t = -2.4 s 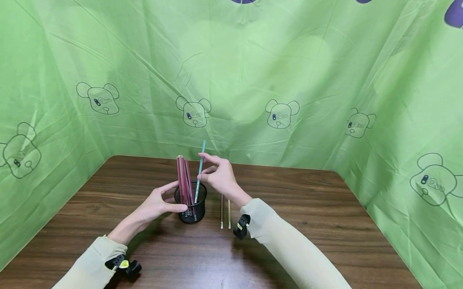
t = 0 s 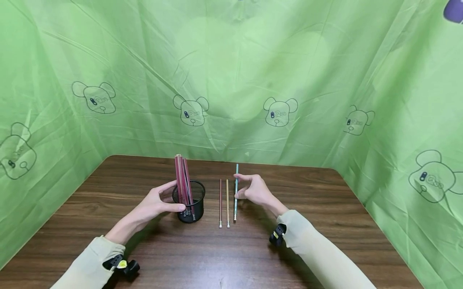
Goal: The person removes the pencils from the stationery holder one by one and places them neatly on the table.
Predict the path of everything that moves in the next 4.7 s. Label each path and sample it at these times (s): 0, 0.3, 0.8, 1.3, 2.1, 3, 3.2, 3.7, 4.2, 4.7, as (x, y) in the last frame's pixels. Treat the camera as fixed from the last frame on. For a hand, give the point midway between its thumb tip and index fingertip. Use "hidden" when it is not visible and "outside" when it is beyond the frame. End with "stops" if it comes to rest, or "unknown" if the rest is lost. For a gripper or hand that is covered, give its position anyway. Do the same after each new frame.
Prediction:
teal pencil: (236, 193) (237, 196) (235, 199) (233, 200) stops
right hand: (233, 187) (233, 191) (233, 194) (231, 196) (231, 198) (229, 199) (229, 199) (229, 198) (230, 196) (226, 191)

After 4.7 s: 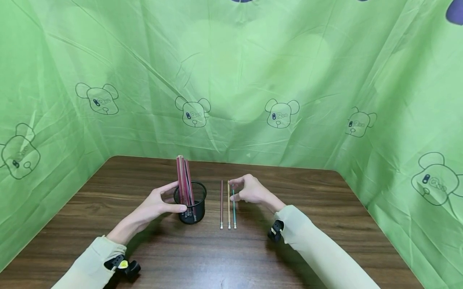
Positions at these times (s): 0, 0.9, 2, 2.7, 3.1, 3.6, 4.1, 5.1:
pink pencil: hidden hidden (189, 186) (192, 185) (192, 185) (191, 180) (192, 176) (196, 169)
right hand: (228, 192) (212, 180) (185, 181) (188, 183) (187, 186) (184, 179) (186, 173) (192, 163)

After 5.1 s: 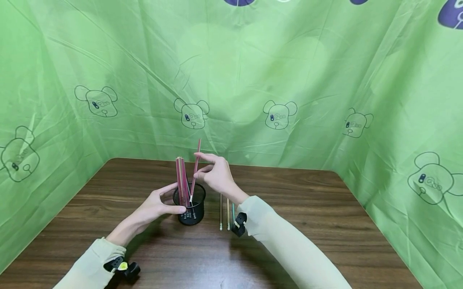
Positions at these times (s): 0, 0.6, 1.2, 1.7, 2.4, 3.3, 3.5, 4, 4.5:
pink pencil: (195, 170) (208, 161) (225, 173) (236, 187) (240, 199) (240, 201) (239, 202) stops
right hand: (192, 164) (205, 155) (223, 168) (233, 181) (238, 194) (237, 198) stops

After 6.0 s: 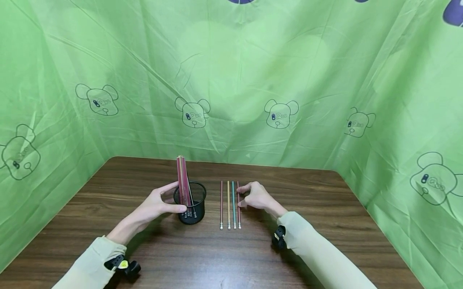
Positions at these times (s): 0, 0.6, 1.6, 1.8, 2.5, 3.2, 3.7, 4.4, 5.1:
black pencil: (189, 186) (189, 186) (189, 186) (189, 186) (189, 186) (191, 186) (192, 186) (191, 184) (200, 175)
right hand: (236, 200) (237, 194) (208, 182) (200, 182) (186, 183) (187, 182) (187, 184) (183, 181) (195, 167)

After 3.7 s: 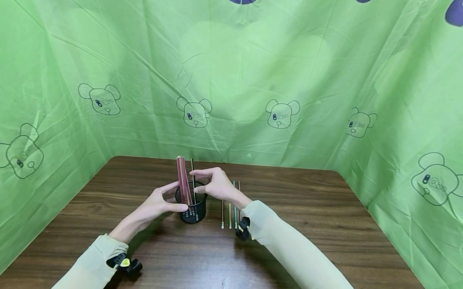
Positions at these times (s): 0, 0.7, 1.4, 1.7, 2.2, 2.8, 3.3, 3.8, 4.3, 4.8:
black pencil: (194, 185) (192, 183) (202, 174) (204, 170) (210, 162) (225, 170) (238, 184) (243, 192) (248, 198) (247, 200)
right hand: (189, 183) (184, 181) (197, 167) (199, 162) (206, 154) (221, 162) (234, 175) (240, 184) (245, 192) (245, 194)

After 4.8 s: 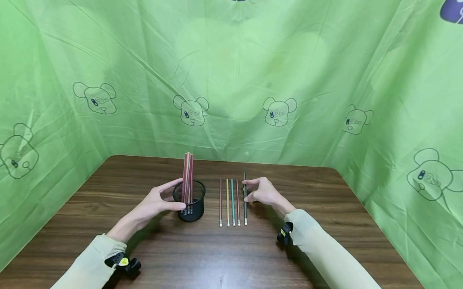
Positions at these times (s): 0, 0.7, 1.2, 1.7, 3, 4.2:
right hand: (243, 192) (242, 194) (241, 195) (241, 196) (240, 197) (228, 190)

